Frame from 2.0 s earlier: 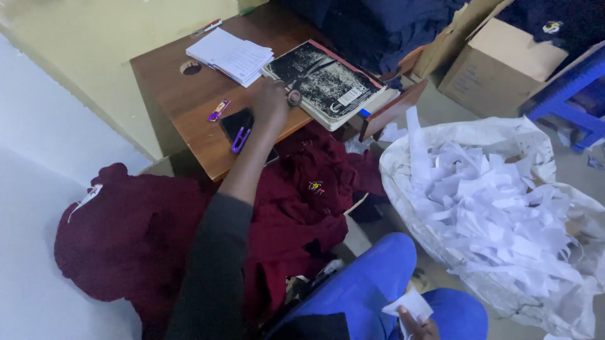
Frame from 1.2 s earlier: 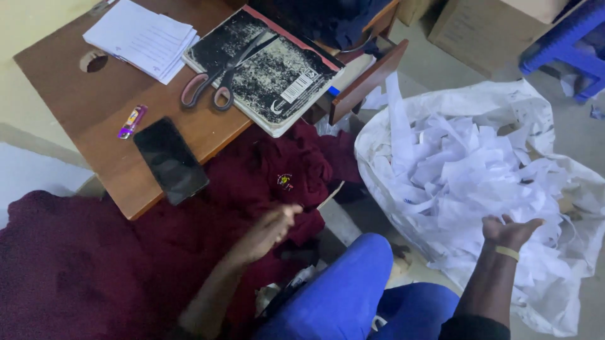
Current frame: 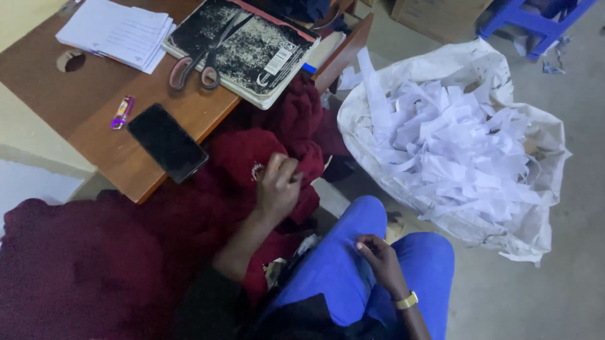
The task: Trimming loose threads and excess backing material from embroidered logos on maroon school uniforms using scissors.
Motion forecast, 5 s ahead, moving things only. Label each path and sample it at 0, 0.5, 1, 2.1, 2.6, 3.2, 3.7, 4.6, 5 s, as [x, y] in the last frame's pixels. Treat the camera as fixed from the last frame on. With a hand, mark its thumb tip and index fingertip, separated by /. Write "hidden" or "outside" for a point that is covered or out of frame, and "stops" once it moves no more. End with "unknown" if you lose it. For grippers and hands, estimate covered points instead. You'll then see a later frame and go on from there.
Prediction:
purple thread snips: [294, 178] [369, 289] [431, 306] outside outside [355, 295] [391, 281] outside outside
maroon sweater with school logo: [255, 170] [331, 236] [408, 337] [403, 335] [405, 327] [425, 320] [428, 303] [406, 304] [403, 305]
left hand: [289, 173]/[296, 168] [415, 322]/[394, 292] [454, 326]/[455, 312] outside outside [385, 306]/[370, 267] [405, 291]/[417, 282] outside/[437, 323] outside
right hand: [357, 249]/[357, 244] [373, 252]/[372, 251] outside outside/[454, 333] outside/[457, 334] outside/[458, 336] outside/[419, 327] outside outside/[449, 339]

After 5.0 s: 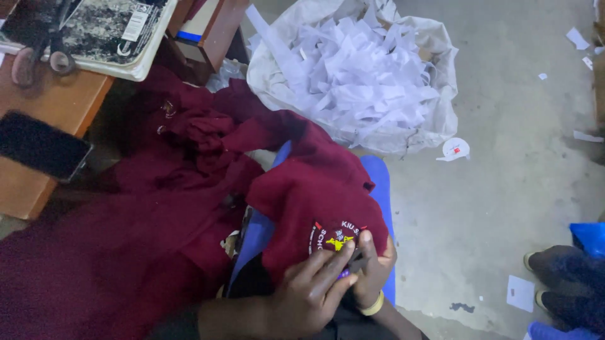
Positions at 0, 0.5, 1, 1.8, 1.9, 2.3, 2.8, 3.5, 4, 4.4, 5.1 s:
purple thread snips: [348, 270] [336, 245] [337, 245] [338, 238] [338, 238] [341, 238] [341, 236] [347, 252] [349, 252] [349, 251] [350, 245]
left hand: [351, 273]/[346, 244] [340, 251]/[334, 225] [342, 249]/[336, 225] [340, 244]/[335, 226] [339, 242]/[337, 226] [342, 244]/[341, 225] [342, 243]/[342, 224] [346, 257]/[348, 237] [346, 257]/[349, 236] [347, 258]/[349, 236] [344, 252]/[347, 236]
right hand: [366, 233]/[365, 220] [370, 227]/[358, 217] [370, 227]/[357, 216] [370, 230]/[357, 219] [370, 231]/[358, 218] [373, 230]/[360, 220] [373, 228]/[362, 218] [371, 220]/[369, 222] [371, 220]/[376, 233] [370, 220]/[378, 234] [369, 222]/[371, 233]

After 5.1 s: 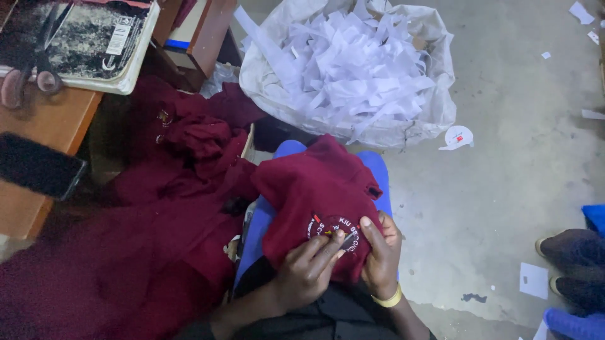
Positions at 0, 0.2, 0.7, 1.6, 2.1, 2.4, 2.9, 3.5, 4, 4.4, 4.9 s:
purple thread snips: [345, 244] [345, 240] [305, 219] [309, 258] stops
maroon sweater with school logo: [319, 200] [318, 200] [317, 206] [323, 216] stops
left hand: [340, 252]/[342, 235] [336, 247]/[341, 230] [312, 209]/[316, 193] [308, 262]/[313, 244] stops
right hand: [364, 219]/[367, 230] [366, 218]/[367, 223] [334, 252]/[319, 220] [370, 242]/[356, 236] stops

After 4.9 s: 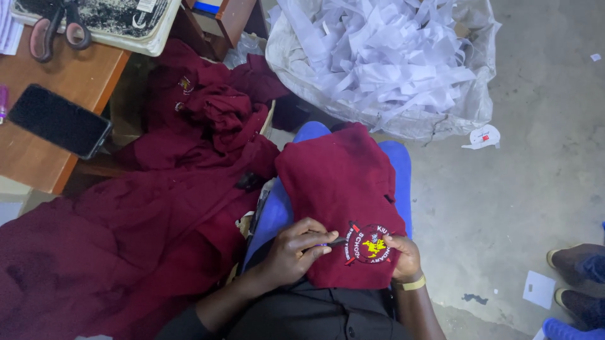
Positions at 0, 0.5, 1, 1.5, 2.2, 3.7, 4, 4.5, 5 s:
purple thread snips: [332, 243] [333, 242] [334, 246] [334, 244] [327, 252] [335, 247] [320, 247] [272, 158] [199, 114]
maroon sweater with school logo: [342, 204] [343, 204] [342, 206] [342, 205] [342, 204] [343, 205] [358, 216] [355, 201] [344, 192]
left hand: [329, 247]/[336, 234] [326, 243]/[335, 234] [328, 247]/[337, 237] [327, 244]/[336, 235] [326, 256]/[334, 241] [329, 251]/[337, 242] [333, 263]/[338, 230] [279, 151]/[285, 152] [202, 102]/[207, 99]
right hand: [385, 237]/[373, 224] [386, 236]/[374, 222] [386, 236]/[371, 223] [385, 237]/[374, 221] [385, 233]/[371, 225] [386, 233]/[371, 225] [391, 235]/[394, 226] [376, 202]/[374, 212] [352, 209]/[345, 201]

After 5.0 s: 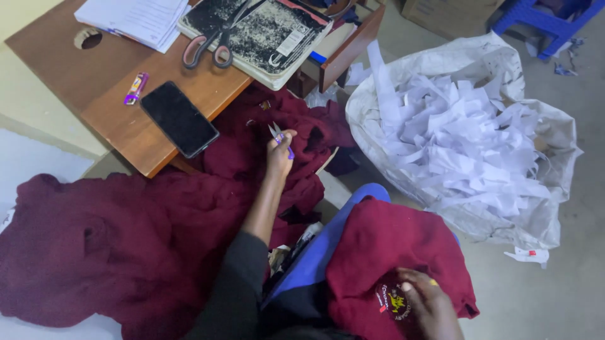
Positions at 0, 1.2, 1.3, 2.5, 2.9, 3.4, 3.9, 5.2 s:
purple thread snips: [282, 143] [379, 256] [387, 253] outside outside outside outside outside
maroon sweater with school logo: [293, 146] [456, 316] [457, 311] [420, 277] [431, 294] [432, 289] stops
left hand: [289, 134]/[294, 132] [403, 265]/[415, 285] [412, 256]/[422, 277] outside outside/[431, 294] outside/[451, 337] outside/[452, 337] outside
right hand: [404, 285]/[397, 274] outside outside/[469, 330] [449, 321]/[465, 301] [472, 334]/[465, 303] [468, 325]/[473, 323] [466, 322]/[469, 314] [464, 320]/[465, 309]

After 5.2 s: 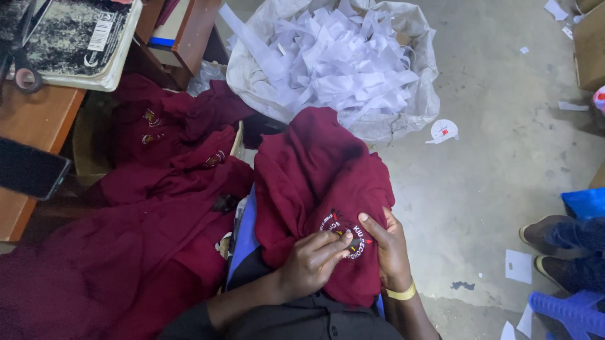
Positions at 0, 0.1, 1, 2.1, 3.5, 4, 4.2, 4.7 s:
purple thread snips: [350, 246] [350, 244] [332, 232] [330, 245] [322, 231] [322, 227] stops
left hand: [348, 250]/[351, 234] [346, 248]/[351, 235] [335, 237]/[332, 219] [327, 253]/[333, 236] [324, 231]/[331, 221] [332, 230]/[328, 221] stops
right hand: [361, 214]/[361, 204] [360, 214]/[361, 203] [378, 224]/[363, 213] [380, 240]/[362, 228] [379, 246]/[364, 231] [379, 247]/[364, 232] [379, 247]/[363, 230] [381, 248]/[362, 236]

